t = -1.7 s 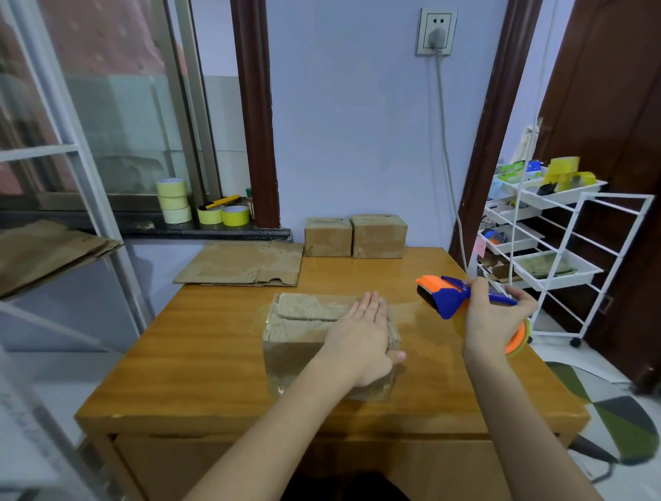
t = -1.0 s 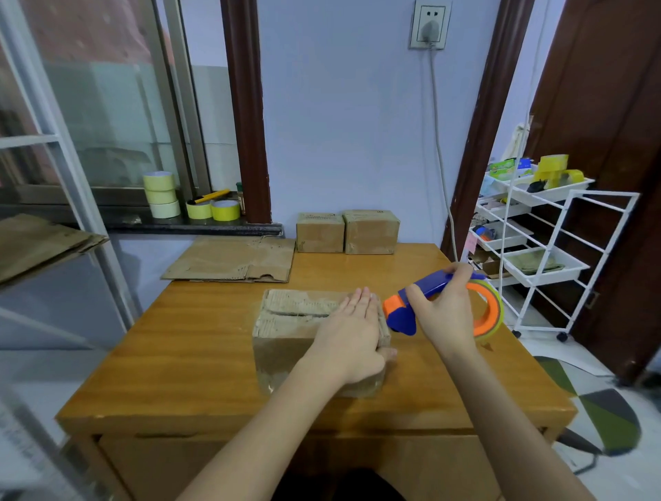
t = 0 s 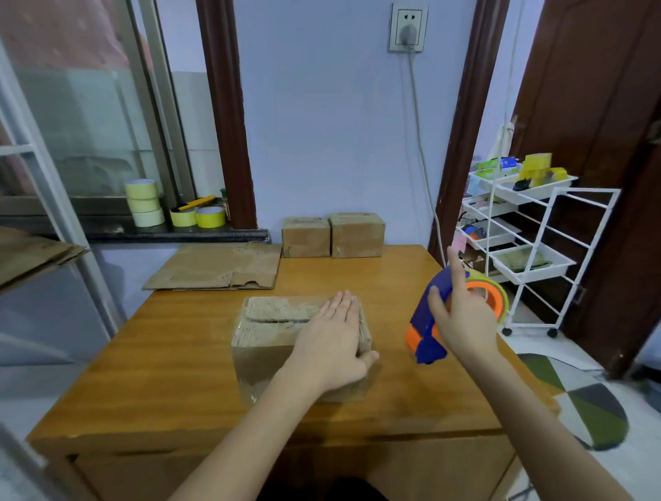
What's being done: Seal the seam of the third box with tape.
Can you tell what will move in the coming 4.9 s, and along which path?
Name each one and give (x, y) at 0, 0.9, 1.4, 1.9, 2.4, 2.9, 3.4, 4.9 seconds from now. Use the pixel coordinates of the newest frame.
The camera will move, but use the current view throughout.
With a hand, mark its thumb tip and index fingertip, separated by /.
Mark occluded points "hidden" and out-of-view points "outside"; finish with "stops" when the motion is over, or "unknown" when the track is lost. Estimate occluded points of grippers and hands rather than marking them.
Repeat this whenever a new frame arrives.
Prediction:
blue and orange tape dispenser with yellow roll: (452, 313) (409, 332) stops
left hand: (382, 342)/(359, 285) (387, 342)/(358, 280) (311, 286)/(314, 261) (243, 302)/(233, 300) (237, 303)/(243, 312) (225, 285)/(220, 298) (234, 311)/(237, 321) (261, 314)/(249, 285)
right hand: (434, 286)/(454, 248) (420, 364)/(421, 320) (409, 313)/(398, 307) (301, 325)/(308, 297) (265, 326)/(269, 290) (259, 331)/(274, 290) (260, 330)/(273, 294) (310, 325)/(327, 294)

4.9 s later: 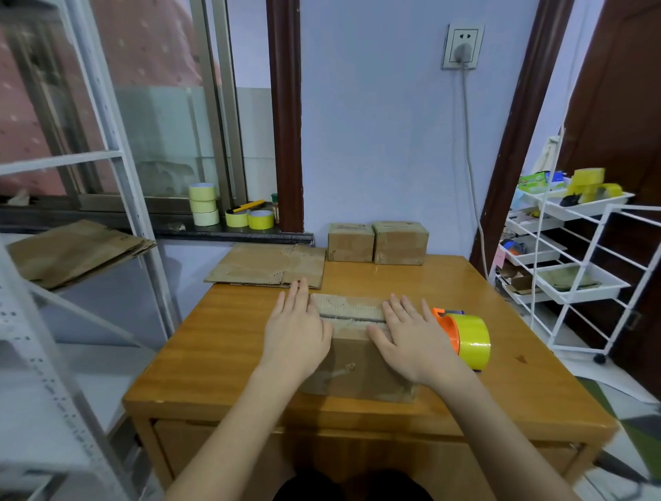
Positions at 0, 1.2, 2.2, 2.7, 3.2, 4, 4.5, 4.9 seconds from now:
brown cardboard box: (356, 346) (361, 344) (368, 337) (367, 333) (373, 326) stops
blue and orange tape dispenser with yellow roll: (464, 339) (464, 339) (464, 339) (464, 339) (464, 339) (461, 339) (502, 305) (504, 327)
left hand: (325, 307)/(312, 281) (347, 319)/(331, 307) (330, 308)/(334, 280) (366, 316)/(352, 274) (366, 339)/(359, 290) (458, 362)/(448, 347) (496, 307)/(483, 306) (507, 265)/(511, 278)
right hand: (368, 321)/(381, 295) (410, 318)/(416, 308) (417, 315)/(409, 303) (393, 318)/(399, 313) (469, 338)/(486, 320) (483, 382)/(476, 354) (503, 354)/(527, 291) (481, 335)/(506, 271)

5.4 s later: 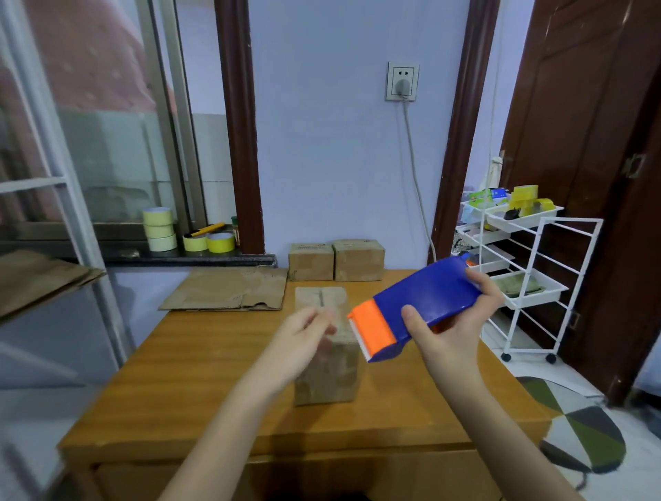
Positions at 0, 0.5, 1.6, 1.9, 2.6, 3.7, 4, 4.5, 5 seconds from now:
blue and orange tape dispenser with yellow roll: (418, 306) (386, 305) (432, 305) (426, 312) (418, 316) (407, 341) (404, 343) stops
left hand: (335, 305)/(345, 315) (324, 317)/(339, 329) (266, 320)/(265, 347) (277, 321)/(269, 345) (278, 317)/(268, 342) (281, 356)/(278, 354) (319, 356)/(287, 325) (308, 390)/(307, 347) (338, 342)/(344, 307)
right hand: (401, 309)/(458, 272) (381, 302)/(434, 279) (430, 300)/(478, 286) (422, 309)/(469, 291) (413, 318)/(457, 297) (404, 334)/(440, 327) (400, 334)/(436, 329) stops

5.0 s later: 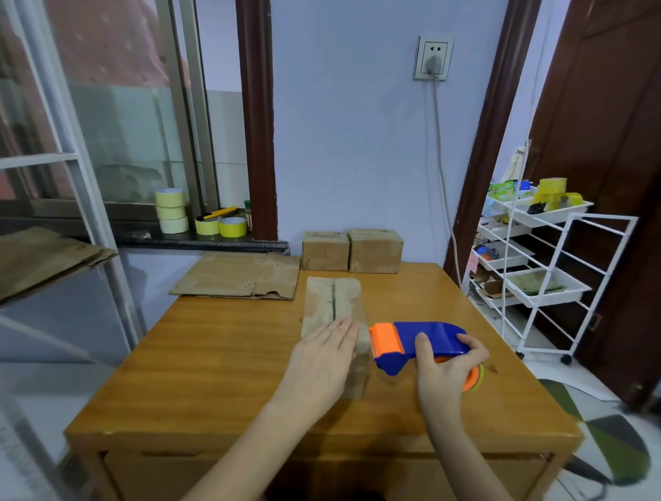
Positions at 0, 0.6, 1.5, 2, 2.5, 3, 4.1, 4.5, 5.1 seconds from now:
brown cardboard box: (335, 331) (335, 331) (335, 331) (335, 331) (335, 331) (335, 331) (335, 331) (332, 340) (329, 350)
blue and orange tape dispenser with yellow roll: (426, 347) (443, 335) (424, 325) (418, 325) (439, 328) (403, 300) (430, 354) stops
left hand: (356, 341)/(365, 303) (358, 348)/(359, 337) (356, 358)/(361, 332) (359, 356)/(362, 332) (361, 358)/(364, 333) (374, 346)/(374, 308) (331, 302)/(339, 283) unknown
right hand: (419, 336)/(458, 331) (447, 318)/(481, 317) (393, 316)/(420, 290) (387, 311)/(408, 287) (419, 305)/(435, 285) (392, 335)/(392, 286) (438, 382)/(444, 347) unknown

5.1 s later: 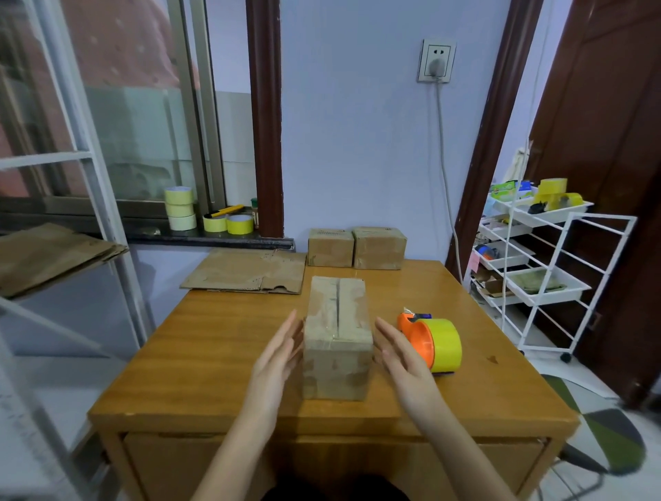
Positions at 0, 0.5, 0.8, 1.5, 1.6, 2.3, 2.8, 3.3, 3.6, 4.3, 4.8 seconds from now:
brown cardboard box: (338, 338) (338, 338) (338, 338) (338, 338) (338, 338) (338, 338) (338, 338) (338, 326) (336, 324) (333, 346) (352, 337)
left hand: (299, 334)/(297, 304) (311, 353)/(319, 329) (311, 345)/(318, 326) (318, 338)/(322, 335) (323, 334)/(321, 340) (328, 345)/(317, 335) (312, 339)/(322, 338) (386, 356)/(371, 341) (379, 360)/(370, 343) (283, 345)/(303, 319) (321, 289)/(334, 279)
right hand: (378, 346)/(370, 320) (366, 355)/(362, 335) (365, 350)/(363, 334) (358, 350)/(359, 339) (363, 330)/(362, 342) (343, 349)/(363, 339) (371, 341)/(360, 336) (342, 280)/(330, 271) (316, 291)/(308, 283) (368, 307)/(367, 306) (373, 323)/(381, 321)

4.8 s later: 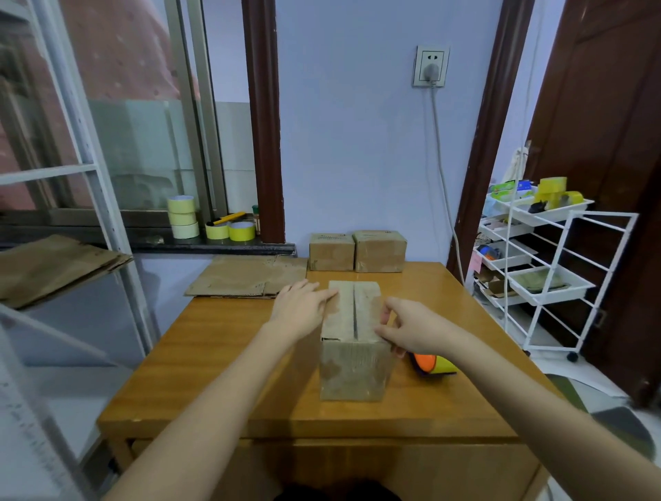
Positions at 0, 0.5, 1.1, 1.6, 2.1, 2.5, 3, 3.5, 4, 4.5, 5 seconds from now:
blue and orange tape dispenser with yellow roll: (433, 357) (433, 357) (433, 357) (442, 340) (484, 329) (465, 330) (444, 295) (421, 302) (420, 303) (425, 305) (465, 308)
left hand: (322, 293)/(335, 283) (355, 349)/(356, 315) (447, 396)/(431, 340) (441, 366)/(440, 357) (469, 272)/(470, 273) (453, 255)/(462, 262) (363, 297)/(381, 315) (360, 299)/(374, 307) (359, 298)/(371, 314) (362, 307)/(370, 315) (314, 317)/(319, 337)
right hand: (374, 325)/(382, 323) (370, 343)/(367, 324) (466, 379)/(464, 357) (460, 380)/(455, 355) (478, 340)/(497, 279) (429, 347)/(462, 280) (432, 300)/(477, 267) (409, 306)/(455, 276) (399, 306)/(454, 282) (408, 307)/(461, 285) (453, 310)/(503, 286)

